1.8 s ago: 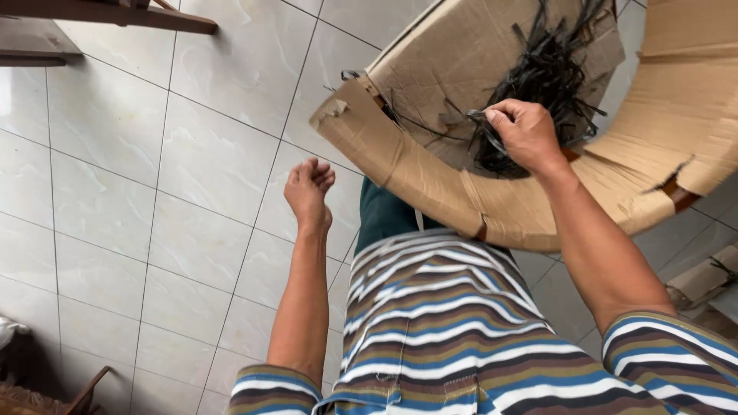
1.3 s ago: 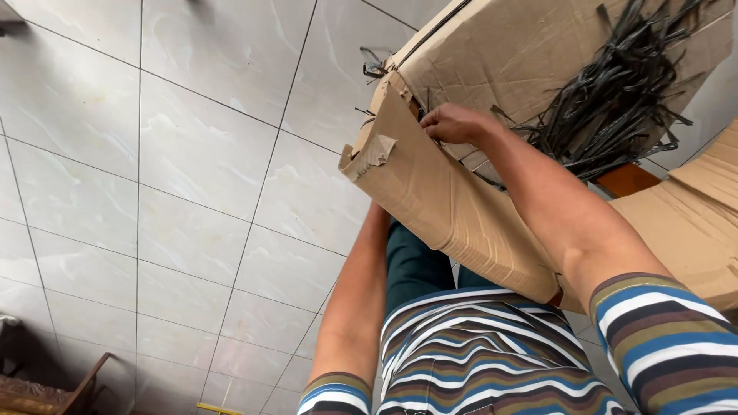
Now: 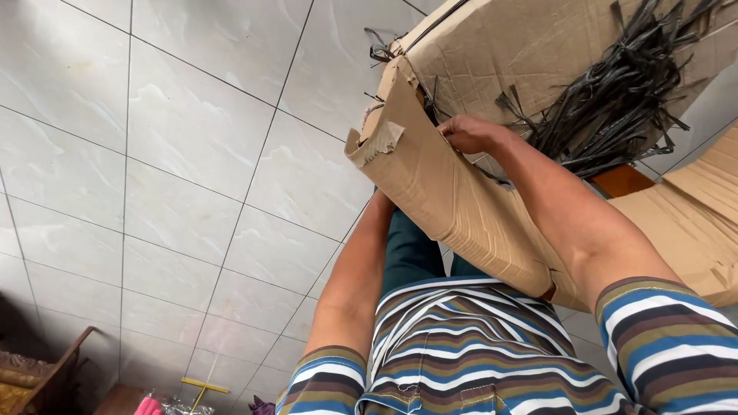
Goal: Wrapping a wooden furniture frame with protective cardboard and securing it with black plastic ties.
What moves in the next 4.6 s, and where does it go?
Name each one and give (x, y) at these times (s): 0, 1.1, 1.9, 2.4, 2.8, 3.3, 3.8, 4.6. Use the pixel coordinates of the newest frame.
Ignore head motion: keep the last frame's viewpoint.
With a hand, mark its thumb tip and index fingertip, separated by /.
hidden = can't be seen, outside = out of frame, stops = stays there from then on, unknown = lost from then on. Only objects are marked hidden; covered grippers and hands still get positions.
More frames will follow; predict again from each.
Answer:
black plastic tie: (436, 115) (435, 140) (414, 224) (405, 218) (414, 205) (385, 199) (387, 230) (388, 208)
left hand: (387, 156)/(383, 154) (333, 197)/(330, 215) (433, 240)/(432, 218) (421, 210)/(426, 202) (400, 194)/(403, 196) (391, 186)/(395, 203) (364, 200)/(370, 190) (368, 219)/(365, 231)
right hand: (442, 145)/(424, 148) (506, 103)/(516, 118) (437, 227)/(444, 231) (426, 241)/(393, 225) (439, 210)/(430, 196) (404, 219)/(391, 211) (403, 232)/(401, 235) (415, 196)/(406, 172)

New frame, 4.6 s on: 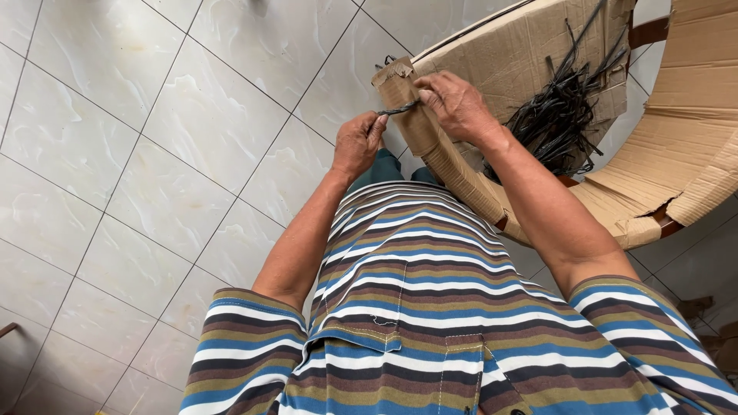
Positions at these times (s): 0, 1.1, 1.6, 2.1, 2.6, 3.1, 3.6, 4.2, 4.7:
black plastic tie: (400, 110) (410, 105) (412, 101) (412, 101) (423, 99) (408, 88) (398, 82) (400, 79) (406, 84)
left hand: (385, 118)/(379, 135) (399, 119)/(395, 124) (382, 116)/(373, 130) (378, 111)/(381, 120) (402, 87)/(405, 96) (415, 99)/(416, 100) (407, 89)/(403, 98) (401, 87)/(402, 89) (401, 107)/(393, 71)
right hand: (422, 92)/(416, 84) (429, 84)/(427, 79) (454, 69)/(457, 72) (460, 70)/(461, 89) (459, 77)/(462, 93) (422, 84)/(404, 64) (407, 100)/(409, 89) (413, 95)/(405, 87) (409, 92)/(411, 91)

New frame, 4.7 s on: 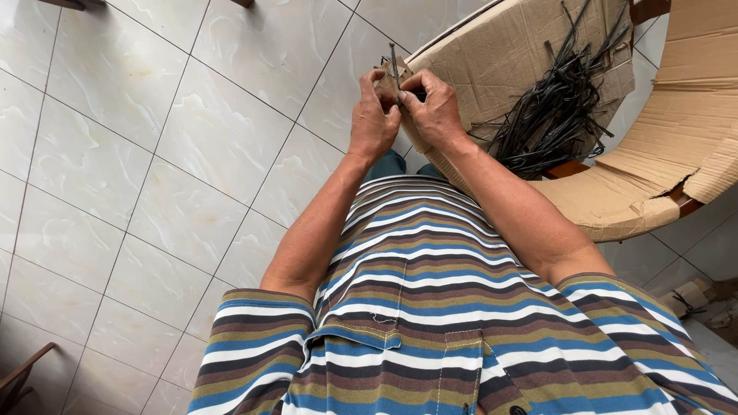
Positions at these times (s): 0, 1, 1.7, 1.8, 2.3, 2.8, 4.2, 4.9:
black plastic tie: (398, 85) (397, 105) stops
black plastic tie: hidden hidden hidden hidden hidden hidden (561, 61) (557, 151)
left hand: (395, 108)/(384, 74) (398, 114)/(392, 102) (391, 108)/(390, 121) (394, 112)/(391, 118) (392, 125)/(388, 121) (470, 128)/(462, 130) (467, 123)/(462, 124) (516, 136)/(525, 136)
right hand: (402, 93)/(403, 92) (402, 100)/(400, 107) (406, 97)/(412, 102) (412, 92)/(418, 95) (446, 101)/(447, 94) (516, 161)/(510, 159) (556, 61)/(556, 62) (552, 187)/(546, 194)

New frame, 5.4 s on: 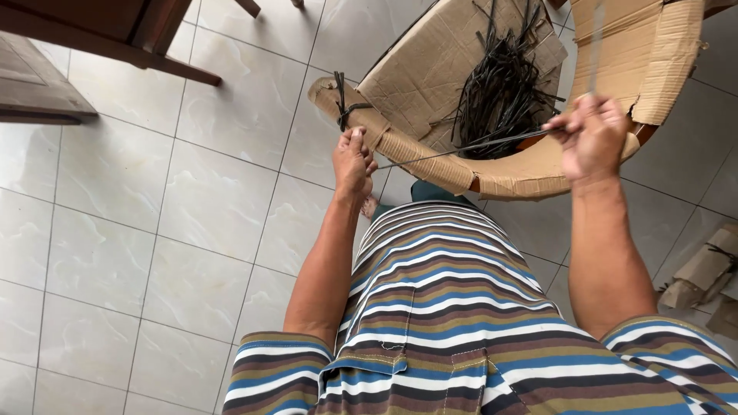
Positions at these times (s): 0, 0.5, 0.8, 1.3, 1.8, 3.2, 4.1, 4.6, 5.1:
black plastic tie: (461, 149) (511, 156) (415, 135) (413, 136) (414, 128) (420, 131) (417, 162) (416, 151) (409, 157)
left hand: (358, 130)/(362, 128) (360, 180)/(364, 182) (376, 168)/(377, 172) (384, 145)/(382, 148) (376, 151)/(368, 151) (390, 145)/(393, 143) (414, 160)/(421, 155) (410, 150)/(416, 155) (399, 150)/(413, 162)
right hand: (588, 92)/(583, 100) (488, 72)/(483, 70) (422, 129)/(417, 130) (417, 144)/(409, 154) (426, 120)/(427, 128) (433, 98)/(433, 106) (416, 151)/(423, 154) (416, 142)/(420, 147) (416, 159)/(411, 157)

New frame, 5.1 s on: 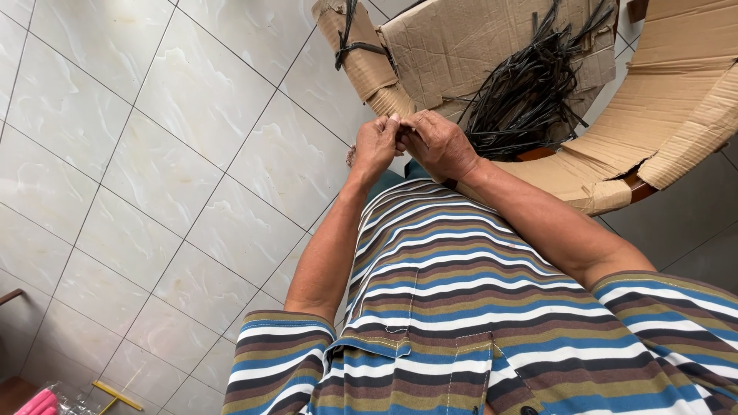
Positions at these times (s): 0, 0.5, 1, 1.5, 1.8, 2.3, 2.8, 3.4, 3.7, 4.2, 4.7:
left hand: (395, 114)/(405, 132) (387, 110)/(403, 132) (413, 139)/(409, 128) (414, 133)/(406, 129) (412, 132)/(408, 130) (410, 133)/(402, 138) (405, 129)/(400, 132) (393, 145)/(389, 152) (400, 137)/(404, 141) (411, 128)/(412, 120) (400, 125)/(394, 110)
right hand: (405, 131)/(400, 126) (404, 132)/(414, 132) (411, 128)/(419, 138) (411, 126)/(418, 135) (412, 127)/(418, 133) (411, 126)/(418, 128) (409, 117)/(420, 121) (416, 109)/(429, 120) (422, 111)/(427, 123) (414, 121)/(417, 126) (424, 112)/(426, 121)

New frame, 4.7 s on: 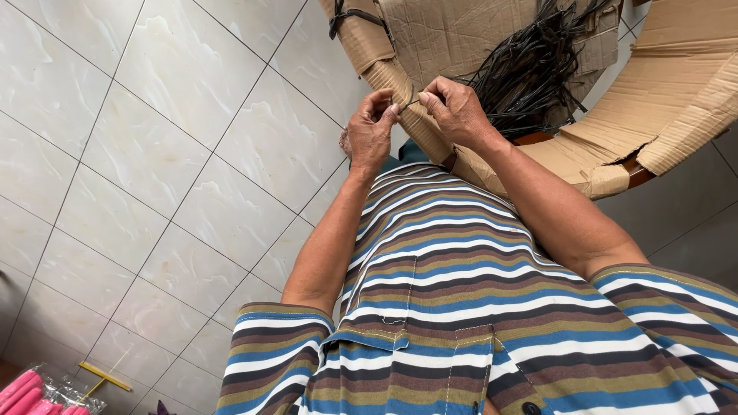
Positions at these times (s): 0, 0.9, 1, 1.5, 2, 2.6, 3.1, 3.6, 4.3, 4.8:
black plastic tie: (408, 103) (397, 110) (391, 112) (405, 106) (406, 102) (401, 108) (390, 118) (400, 108) (390, 106) (390, 105)
left hand: (397, 104)/(390, 88) (386, 104)/(386, 108) (389, 110)/(386, 120) (385, 111)/(384, 122) (403, 100)/(402, 104) (388, 117)/(389, 110) (386, 123)/(384, 134) (386, 108)/(389, 107) (396, 112)/(393, 112) (390, 104)/(386, 106)
right hand: (421, 92)/(424, 101) (405, 95)/(408, 106) (397, 99)/(399, 109) (421, 88)/(422, 100) (412, 96)/(415, 104) (413, 93)/(420, 104) (390, 105)/(398, 112) (410, 97)/(417, 106) (391, 101)/(383, 102) (398, 102)/(400, 105)

